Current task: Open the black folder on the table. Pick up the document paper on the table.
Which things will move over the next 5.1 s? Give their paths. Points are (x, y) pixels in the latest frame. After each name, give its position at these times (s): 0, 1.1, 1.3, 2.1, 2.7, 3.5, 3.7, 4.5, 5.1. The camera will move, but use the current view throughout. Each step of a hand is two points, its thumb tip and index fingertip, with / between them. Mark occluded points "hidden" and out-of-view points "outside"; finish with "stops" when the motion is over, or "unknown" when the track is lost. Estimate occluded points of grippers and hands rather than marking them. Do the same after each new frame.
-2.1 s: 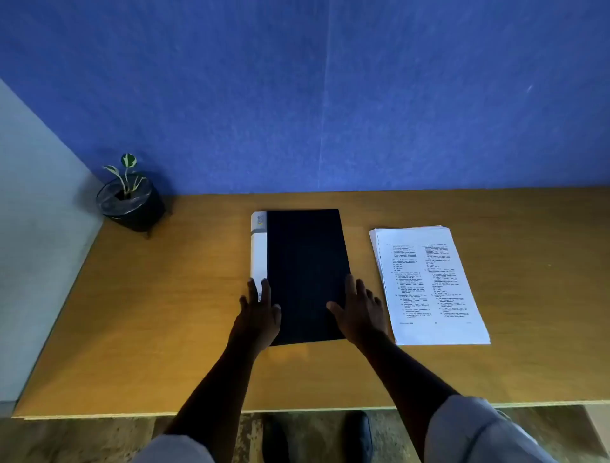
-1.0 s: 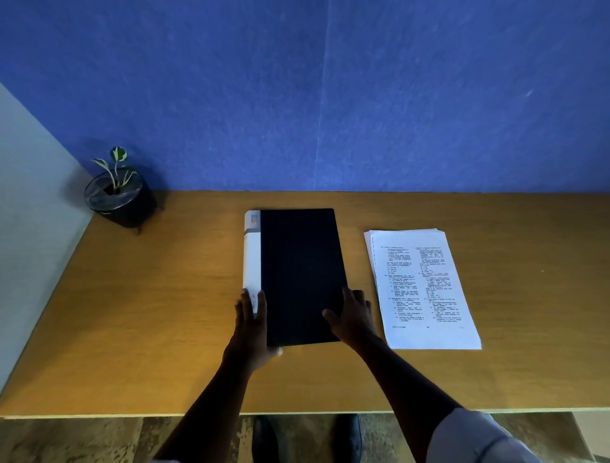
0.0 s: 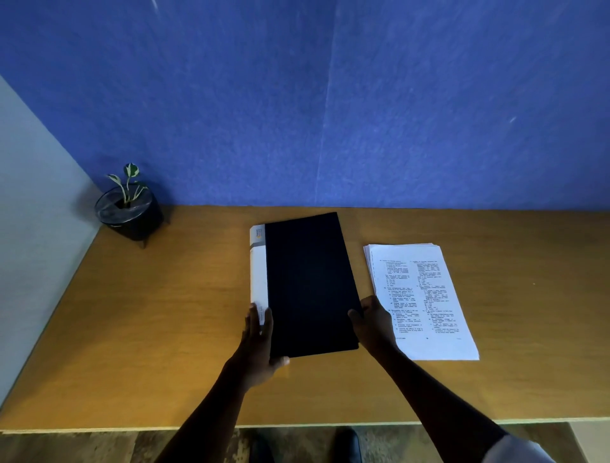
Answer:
black folder: (304, 285) (295, 291) (290, 292) (267, 287) (269, 287) stops
left hand: (287, 359)/(263, 306) (261, 250)/(250, 232) (244, 257)/(238, 234) (164, 285)/(158, 264) (187, 308)/(166, 295) (254, 301)/(250, 283) (271, 291)/(262, 280) (284, 290)/(264, 281) (285, 274)/(268, 279)
right hand: (352, 311)/(361, 310) (250, 309)/(253, 279) (224, 315)/(235, 281) (306, 343)/(320, 305) (308, 343)/(320, 309) (305, 338)/(320, 308) stops

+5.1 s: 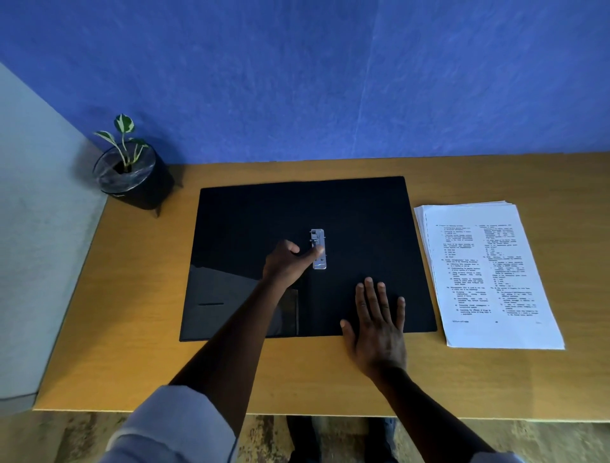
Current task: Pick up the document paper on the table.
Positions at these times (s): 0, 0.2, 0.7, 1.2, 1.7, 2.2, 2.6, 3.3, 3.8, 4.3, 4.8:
left hand: (321, 247)/(300, 251) (319, 238)/(312, 238) (316, 241)/(315, 221) (315, 243)/(312, 221) (318, 285)/(307, 256) (322, 285)/(302, 255) (398, 294)/(387, 267) (459, 286)/(440, 268) (461, 274)/(451, 273) (456, 270)/(449, 267) (446, 270)/(446, 266)
right hand: (346, 318)/(364, 288) (345, 318)/(364, 288) (345, 319)/(364, 287) (345, 320)/(363, 288) (344, 320)/(363, 290) (348, 319)/(361, 290) (434, 297)/(449, 269) (508, 298)/(532, 273) stops

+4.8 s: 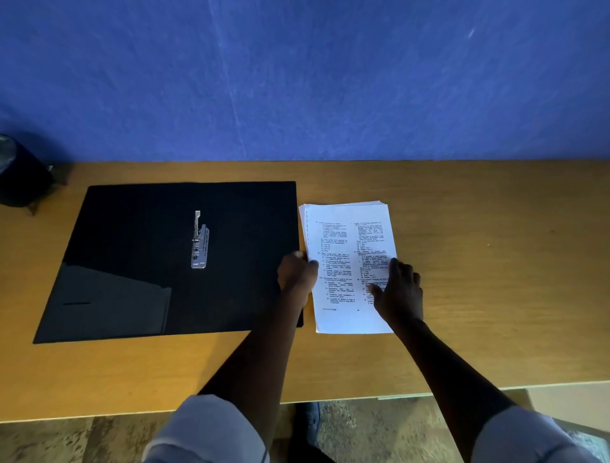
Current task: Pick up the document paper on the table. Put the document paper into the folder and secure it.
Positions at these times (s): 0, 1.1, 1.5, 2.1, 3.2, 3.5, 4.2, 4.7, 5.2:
stack of printed white papers: (351, 265) (316, 222) (296, 225) (292, 234) (294, 232) (287, 244) (254, 259) (250, 266) (254, 253)
left hand: (313, 263)/(315, 259) (263, 234)/(266, 226) (237, 236)/(233, 240) (230, 250)/(225, 257) (230, 246)/(223, 258) (230, 248)/(227, 253) (199, 267)/(202, 262) (191, 290)/(195, 286) (204, 285)/(204, 278)
right hand: (369, 289)/(392, 263) (362, 242)/(362, 245) (343, 245)/(341, 237) (341, 255)/(338, 244) (344, 256)/(342, 245) (339, 260)/(336, 254) (300, 266)/(296, 259) (296, 273)/(295, 266) (296, 257)/(293, 253)

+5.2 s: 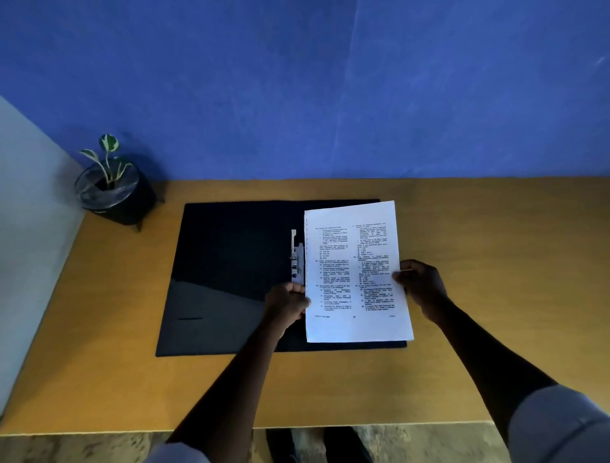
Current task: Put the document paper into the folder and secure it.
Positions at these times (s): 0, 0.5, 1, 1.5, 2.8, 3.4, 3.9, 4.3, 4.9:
stack of printed white papers: (355, 272) (344, 269) stops
left hand: (307, 302)/(305, 296) (293, 297)/(294, 291) (289, 295)/(293, 291) (289, 290)/(294, 286) (284, 321)/(288, 312) (288, 325)/(293, 318) (290, 323)/(293, 320) (305, 337)/(289, 304) (301, 334)/(288, 299)
right hand: (393, 276)/(390, 272) (381, 271)/(380, 267) (381, 269)/(382, 261) (384, 268)/(383, 261) (400, 318)/(392, 312) (396, 323)/(391, 315) (397, 321)/(392, 310) (390, 269)/(387, 264) (333, 222)/(332, 201)

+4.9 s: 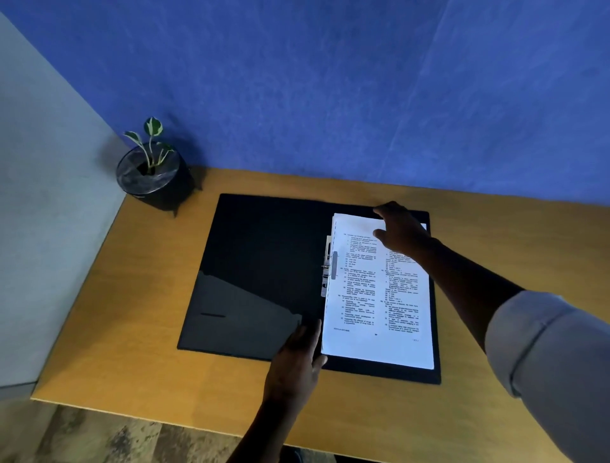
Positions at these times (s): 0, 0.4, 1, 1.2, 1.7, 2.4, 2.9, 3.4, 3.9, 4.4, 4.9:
right hand: (375, 234)/(377, 210) (373, 234)/(373, 215) (371, 229)/(381, 204) (364, 257)/(383, 229) (359, 280)/(383, 253) stops

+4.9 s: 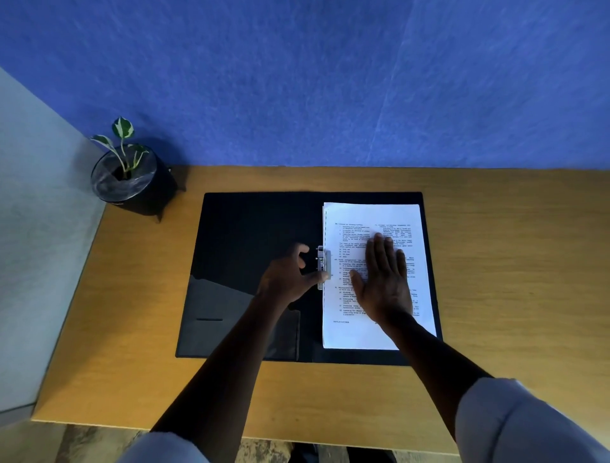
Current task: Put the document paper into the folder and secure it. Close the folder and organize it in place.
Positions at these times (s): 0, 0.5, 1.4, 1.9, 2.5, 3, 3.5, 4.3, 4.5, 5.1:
left hand: (328, 274)/(307, 250) (328, 285)/(306, 261) (329, 285)/(310, 260) (328, 283)/(308, 259) (311, 318)/(296, 304) (290, 344)/(266, 334) (244, 334)/(222, 344) (166, 294)/(167, 295) (172, 277)/(177, 272) (187, 224)/(196, 212)

